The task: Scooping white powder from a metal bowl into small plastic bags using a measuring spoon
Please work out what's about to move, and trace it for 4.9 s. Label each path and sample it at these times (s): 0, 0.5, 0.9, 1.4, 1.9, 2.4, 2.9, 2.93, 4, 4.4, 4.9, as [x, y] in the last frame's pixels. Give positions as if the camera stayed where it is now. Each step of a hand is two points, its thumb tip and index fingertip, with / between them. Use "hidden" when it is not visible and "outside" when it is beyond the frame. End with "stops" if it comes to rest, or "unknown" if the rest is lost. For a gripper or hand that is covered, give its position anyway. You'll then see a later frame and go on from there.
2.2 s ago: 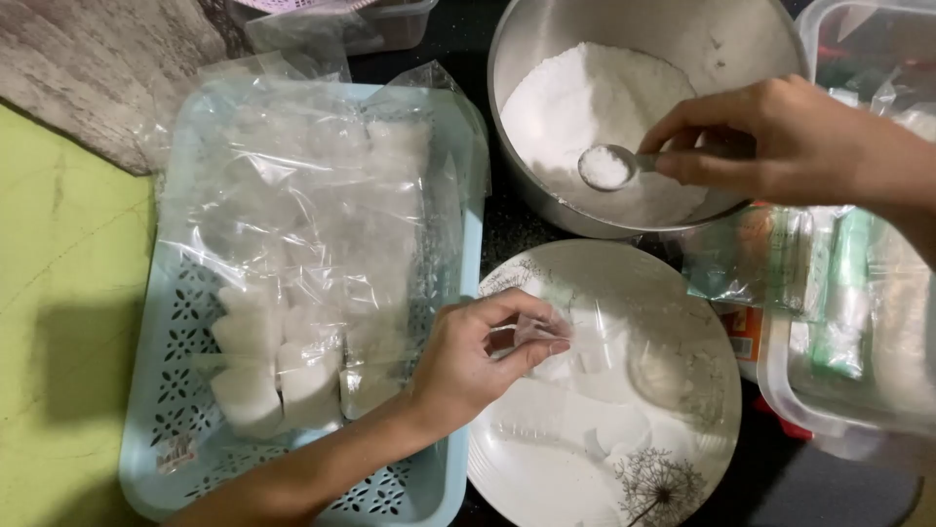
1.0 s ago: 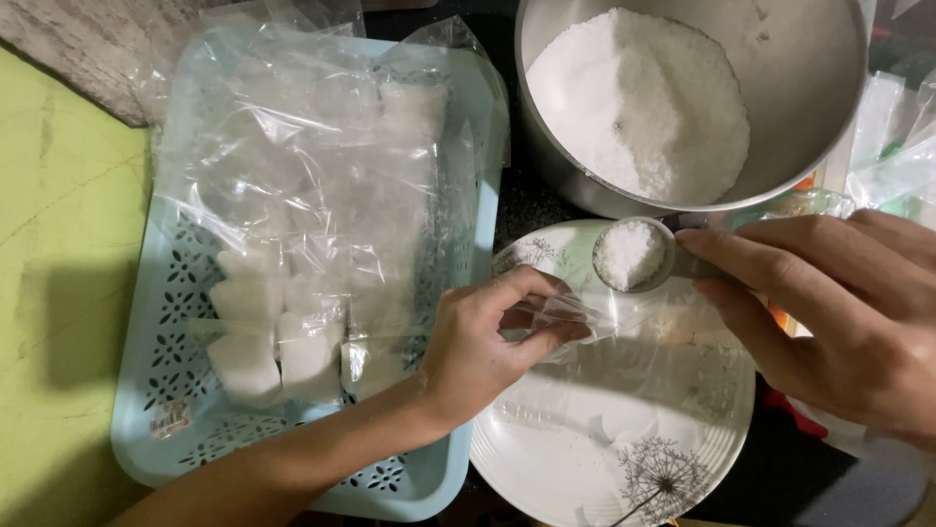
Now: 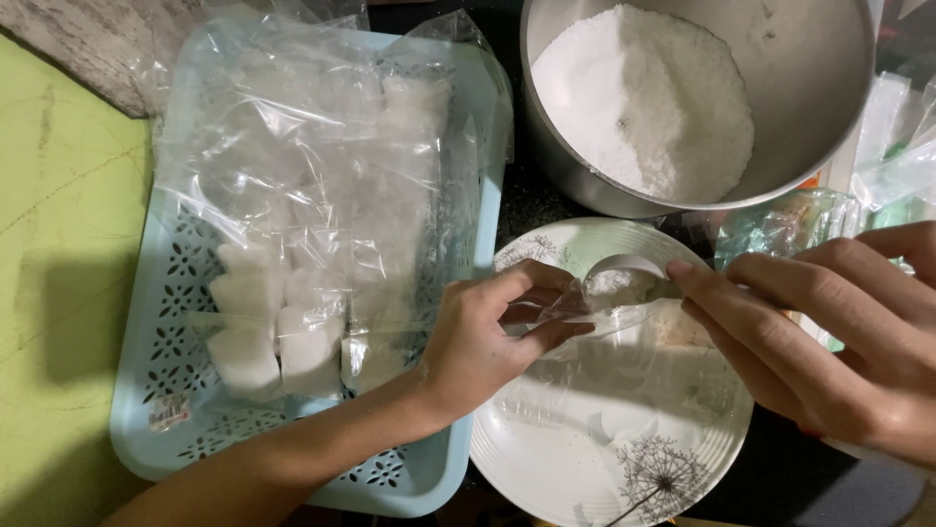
gray plastic measuring spoon: [648, 284] [649, 298] [663, 301] [678, 297] [645, 310] [636, 93] [644, 177] [646, 177] [675, 267] [670, 266] [654, 281]
left hand: [587, 333]/[579, 287] [587, 334]/[577, 294] [588, 336]/[580, 295] [585, 331]/[571, 297] [589, 338]/[583, 297] [583, 326]/[575, 303] [578, 325]/[567, 302] stops
right hand: [691, 309]/[679, 265] [702, 306]/[686, 283] [714, 322]/[698, 280] [736, 323]/[714, 272] [743, 334]/[680, 298] [690, 54]/[673, 79] [687, 169]/[669, 160] [689, 171]/[671, 158] [707, 286]/[705, 247] [708, 282]/[704, 243] [685, 297]/[685, 256]

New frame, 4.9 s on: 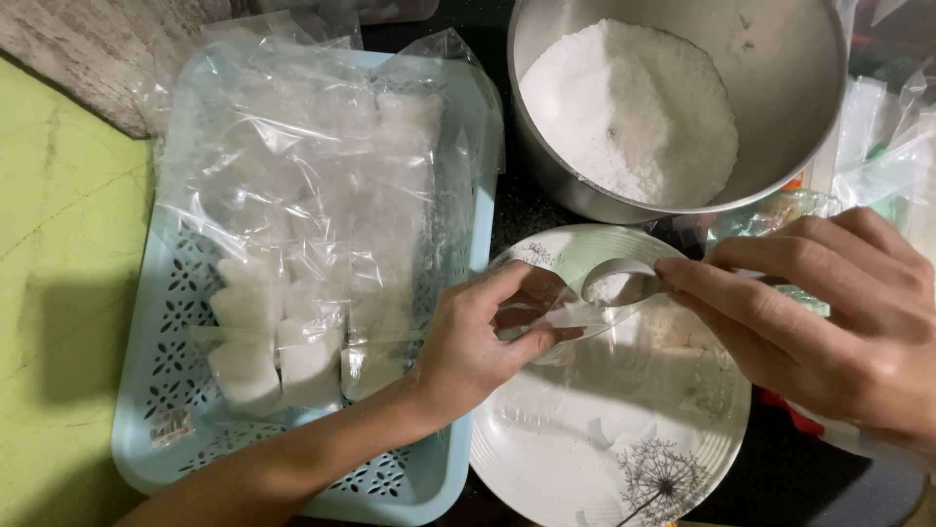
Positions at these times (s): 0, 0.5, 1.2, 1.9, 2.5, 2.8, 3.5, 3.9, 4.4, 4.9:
gray plastic measuring spoon: [645, 283] [634, 283] [614, 310] [655, 156] [593, 142] [625, 168] [651, 248] [648, 264] [655, 278] [659, 291]
small clear plastic bag: [582, 315] [577, 316] [558, 339] [586, 324] [578, 306] [577, 312] [566, 309] [574, 314] [576, 315] [580, 320]
left hand: [567, 331]/[563, 300] [567, 331]/[567, 290] [564, 325]/[562, 310] [582, 331]/[571, 315] [567, 306]/[558, 288] [573, 320]/[561, 284] [565, 306]/[547, 285] [584, 335]/[556, 298] [588, 338]/[559, 303] [593, 338]/[565, 306]
right hand: [675, 298]/[673, 258] [697, 280]/[666, 264] [642, 329]/[623, 298] [704, 164]/[696, 136] [621, 136]/[616, 140] [658, 170]/[649, 158] [703, 262]/[666, 224] [705, 275]/[676, 240] [704, 296]/[690, 256] [700, 308]/[692, 267]

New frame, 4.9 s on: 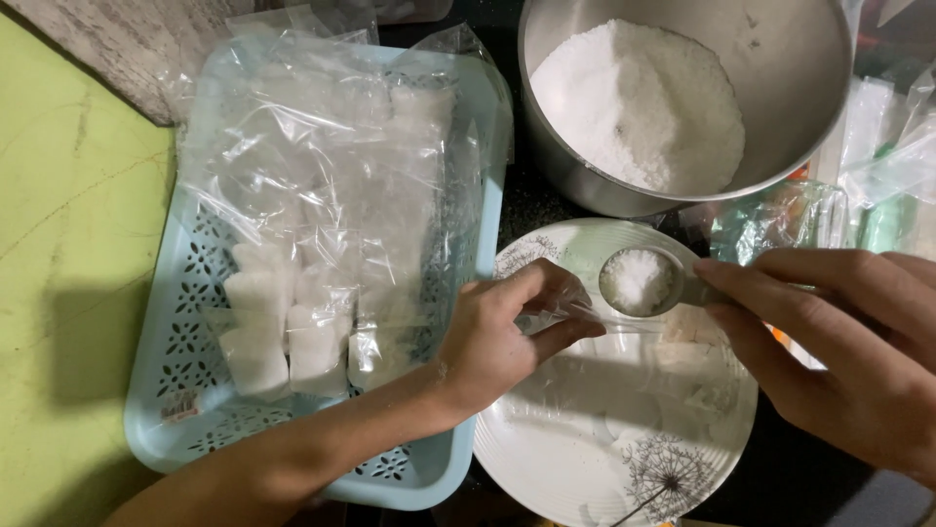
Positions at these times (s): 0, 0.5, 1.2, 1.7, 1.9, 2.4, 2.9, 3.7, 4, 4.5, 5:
gray plastic measuring spoon: [671, 284] [651, 290] [644, 282] [657, 298] [758, 269] [771, 308] [798, 300] [636, 291] [676, 311] [665, 311] [645, 319]
small clear plastic bag: [591, 315] [589, 310] [576, 305] [579, 311] [608, 316] [633, 331] [639, 330] [586, 353] stops
left hand: [604, 333]/[576, 301] [602, 328]/[581, 293] [600, 327]/[582, 284] [601, 336]/[594, 287] [607, 330]/[585, 320] [623, 371]/[612, 296] [617, 357]/[617, 303] [599, 318]/[595, 297] [593, 329]/[591, 308] [595, 326]/[598, 278] [586, 318]/[595, 300]
right hand: [714, 302]/[706, 260] [699, 312]/[697, 272] [692, 301]/[691, 280] [641, 328]/[633, 303] [680, 314]/[685, 296] [698, 352]/[692, 310] [698, 333]/[706, 323] [645, 307]/[637, 286] [662, 333]/[659, 295] [660, 333]/[653, 290] [646, 369]/[636, 313]

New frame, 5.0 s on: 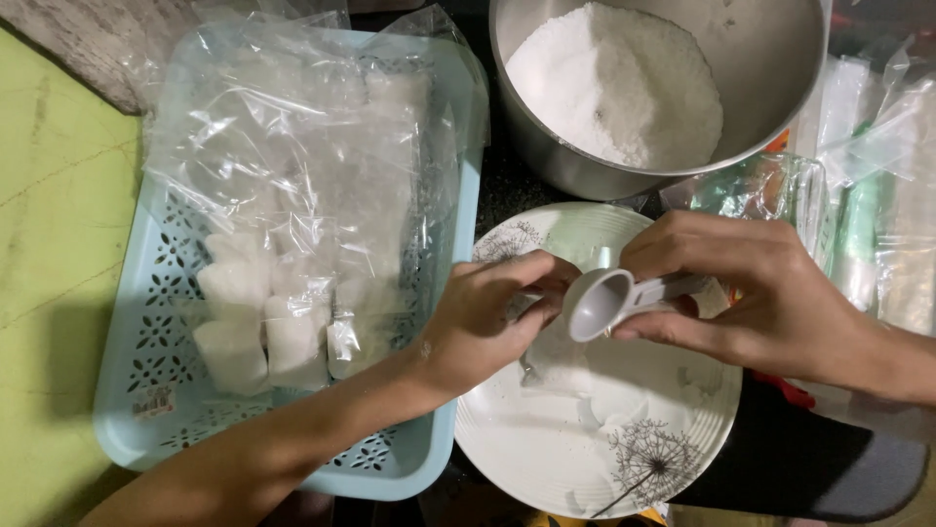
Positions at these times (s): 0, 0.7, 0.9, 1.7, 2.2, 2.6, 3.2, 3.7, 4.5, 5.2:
gray plastic measuring spoon: [622, 299] [619, 306] [616, 306] [588, 60] [625, 150] [657, 162] [637, 272] [651, 269] [649, 251] [649, 253]
small clear plastic bag: [560, 331] [558, 345] [559, 346] [577, 316] [575, 320] stops
left hand: [566, 302]/[573, 283] [573, 334]/[586, 289] [569, 325]/[592, 299] [583, 320]/[582, 280] [582, 321]/[582, 282] [584, 322]/[583, 282] [585, 323]/[573, 274] [585, 323]/[581, 277] [586, 327]/[582, 284] [586, 322]/[576, 292]
right hand: [623, 348]/[613, 293] [636, 316]/[626, 293] [632, 316]/[617, 292] [674, 54]/[606, 49] [655, 151]/[657, 143] [701, 182]/[691, 149] [672, 287]/[653, 245] [680, 293]/[670, 244] [669, 269]/[679, 225] [674, 267]/[683, 227]

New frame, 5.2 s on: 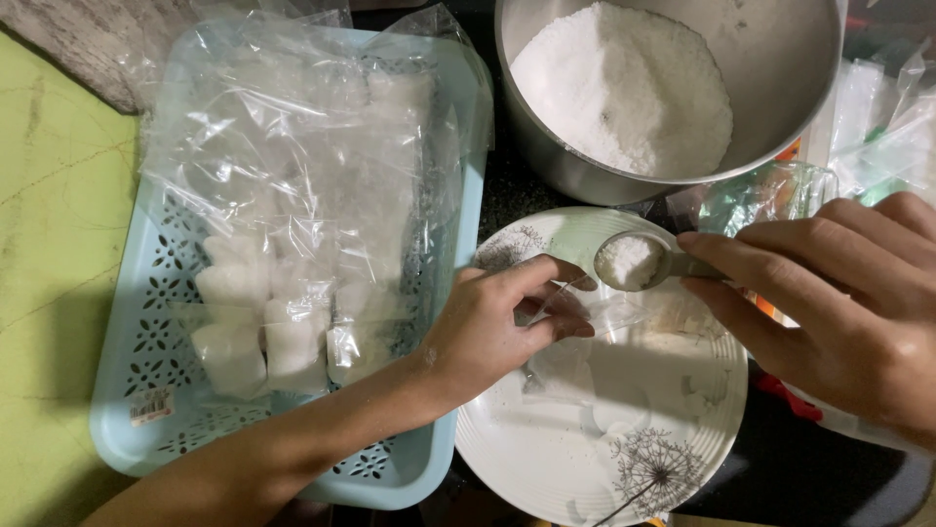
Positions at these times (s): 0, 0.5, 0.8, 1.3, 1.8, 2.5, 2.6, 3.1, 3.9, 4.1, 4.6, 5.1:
gray plastic measuring spoon: [658, 262] [648, 275] [636, 285] [670, 124] [599, 133] [676, 169] [669, 207] [642, 243] [622, 278] [640, 276] [727, 231] [864, 204]
small clear plastic bag: [576, 329] [577, 325] [577, 325] [581, 324] [581, 317] [573, 326] [572, 327] [571, 320] [566, 330] [571, 325] [585, 315] [616, 310]
left hand: [592, 330]/[583, 300] [596, 342]/[587, 282] [599, 336]/[589, 282] [595, 329]/[588, 285] [591, 317]/[587, 276] [587, 314]/[581, 272] [584, 310]/[579, 268] [595, 315]/[580, 273] [594, 313]/[576, 266] [583, 309]/[578, 263] [590, 298]/[590, 276] [600, 358]/[591, 321]
right hand: [683, 277]/[693, 237] [686, 294]/[689, 254] [690, 310]/[665, 266] [712, 125]/[704, 109] [628, 121]/[612, 122] [719, 199]/[706, 156] [718, 234]/[698, 195] [677, 258]/[665, 216] [699, 283]/[656, 257] [644, 342]/[639, 230] [696, 262]/[685, 236] [760, 266]/[773, 222]

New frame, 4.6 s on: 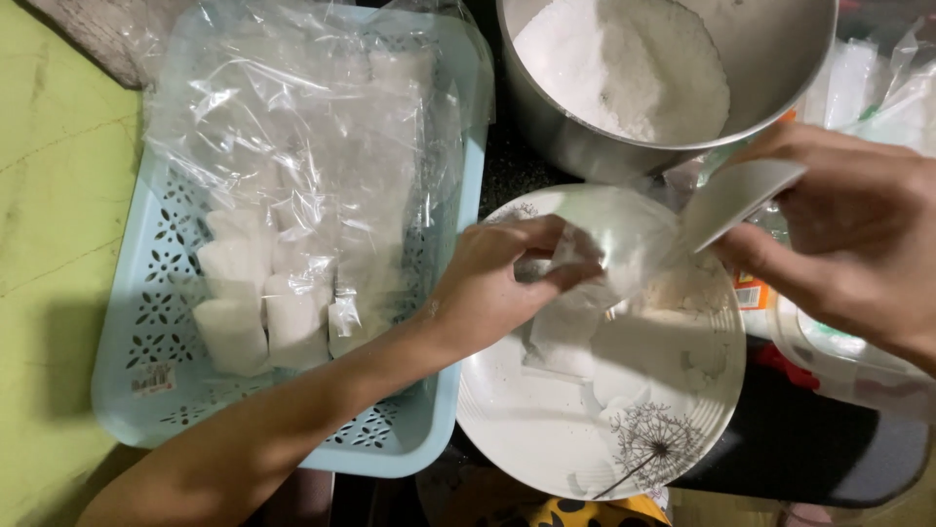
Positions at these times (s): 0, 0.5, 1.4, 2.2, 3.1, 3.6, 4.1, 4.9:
gray plastic measuring spoon: [736, 201] [870, 173] [700, 133] [608, 128] [692, 198] [677, 209] [690, 193] [652, 218]
small clear plastic bag: [592, 290] [622, 288] [596, 314] [593, 296] [589, 297] [591, 294] [585, 297] [577, 314]
left hand: [597, 274]/[597, 253] [606, 337]/[597, 301] [614, 298]/[599, 288] [606, 278]/[602, 267] [609, 284]/[588, 262] [607, 284]/[592, 257] [598, 267]/[590, 257] [611, 282]/[613, 255]
right hand: [704, 233]/[694, 207] [766, 238]/[779, 195] [726, 175]/[709, 118] [636, 121]/[632, 118] [743, 212]/[714, 162] [737, 228]/[719, 183] [750, 207]/[736, 154] [636, 280]/[610, 233]

